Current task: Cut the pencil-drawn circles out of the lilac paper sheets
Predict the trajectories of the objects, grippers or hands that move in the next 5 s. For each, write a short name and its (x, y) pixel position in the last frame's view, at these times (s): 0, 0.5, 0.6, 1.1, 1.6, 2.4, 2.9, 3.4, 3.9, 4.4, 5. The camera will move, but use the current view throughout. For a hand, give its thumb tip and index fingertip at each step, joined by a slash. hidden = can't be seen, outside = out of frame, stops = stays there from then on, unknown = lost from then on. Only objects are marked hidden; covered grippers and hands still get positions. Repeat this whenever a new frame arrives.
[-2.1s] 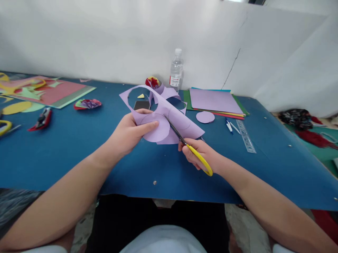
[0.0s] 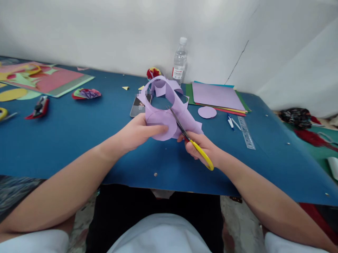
lilac paper sheet with cut-outs: (183, 115) (184, 113) (184, 111) (186, 119) (185, 119) (187, 121) (187, 120) (186, 121) (185, 122) (186, 123) (183, 125)
left hand: (173, 130)/(172, 123) (171, 124)/(168, 124) (170, 122)/(167, 123) (173, 121)/(170, 120) (173, 122)/(171, 119) (174, 126)/(172, 125) (173, 125)/(174, 124) (175, 125)/(174, 124) (177, 126)/(172, 125) (175, 126)/(173, 124) (176, 134)/(168, 135)
right hand: (183, 143)/(177, 144) (185, 140)/(182, 145) (185, 139)/(182, 144) (184, 141)/(180, 145) (184, 140)/(180, 146) (185, 141)/(179, 145) (184, 141)/(179, 143) (184, 141)/(179, 144) (181, 139)/(180, 146) (180, 138)/(179, 144) (173, 150)/(178, 147)

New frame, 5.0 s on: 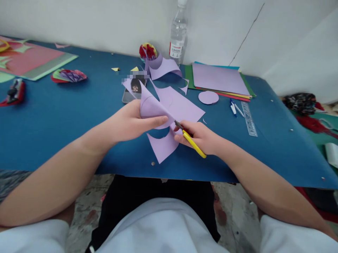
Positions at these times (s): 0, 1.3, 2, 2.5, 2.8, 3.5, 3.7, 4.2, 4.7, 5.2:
yellow-handled scissors: (185, 134) (182, 136) (184, 126) (182, 129) (182, 127) (186, 126) (187, 127) stops
lilac paper circle: (157, 112) hidden (163, 103) (159, 108) (156, 117) (155, 114) (153, 115) (151, 116) (152, 117) (153, 119)
right hand: (170, 138)/(176, 135) (172, 144)/(179, 139) (172, 129)/(180, 132) (169, 136)/(179, 134) (172, 134)/(180, 131) (174, 132)/(179, 135) (177, 131)/(180, 136) stops

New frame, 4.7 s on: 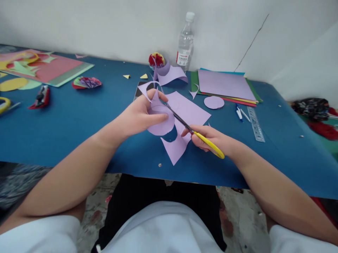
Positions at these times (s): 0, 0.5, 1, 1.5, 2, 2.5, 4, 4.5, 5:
lilac paper circle: (161, 120) (162, 122) (162, 122) (161, 120) (160, 111) (162, 113) (161, 112) (162, 116) (163, 114)
left hand: (171, 119)/(166, 103) (170, 121)/(167, 105) (171, 121)/(168, 106) (171, 119)/(166, 101) (171, 111)/(163, 101) (175, 109)/(167, 113) (173, 104)/(167, 107) (172, 109)/(169, 114) (174, 111)/(170, 114)

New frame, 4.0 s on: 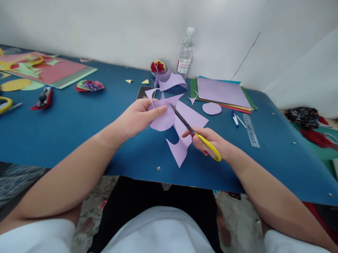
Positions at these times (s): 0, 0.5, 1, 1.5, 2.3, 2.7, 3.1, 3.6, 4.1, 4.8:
left hand: (173, 109)/(167, 112) (173, 114)/(169, 118) (174, 116)/(170, 119) (174, 111)/(171, 114) (175, 113)/(171, 117) (174, 111)/(169, 115) (174, 114)/(169, 118) (174, 116)/(172, 117) stops
right hand: (187, 135)/(182, 139) (187, 138)/(181, 140) (187, 136)/(181, 139) (188, 136)/(180, 139) (188, 136)/(181, 139) (187, 135)/(181, 139) (188, 137)/(180, 139) (187, 135)/(181, 140) (185, 137)/(182, 140) (179, 142)/(183, 140)

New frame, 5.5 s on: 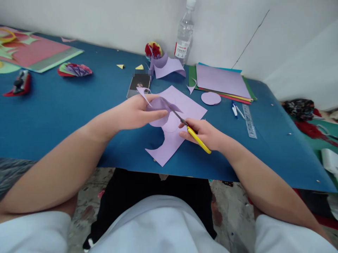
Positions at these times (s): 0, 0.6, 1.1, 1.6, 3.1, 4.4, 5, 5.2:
left hand: (169, 113)/(170, 109) (168, 120)/(166, 115) (167, 123)/(159, 118) (166, 126)/(153, 122) (168, 112)/(165, 117) unknown
right hand: (176, 135)/(179, 131) (176, 139)/(182, 134) (175, 141)/(184, 135) (175, 142)/(183, 135) (177, 134)/(183, 132) (175, 139)/(184, 134) stops

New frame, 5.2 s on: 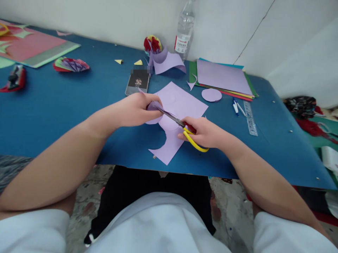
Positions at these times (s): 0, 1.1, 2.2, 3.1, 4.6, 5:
lilac paper circle: (154, 112) (153, 112) (153, 117) (151, 123) stops
left hand: (162, 117)/(160, 115) (159, 118)/(160, 114) (160, 123)/(159, 118) (159, 131)/(159, 123) (158, 134)/(158, 122) (156, 126)/(157, 120)

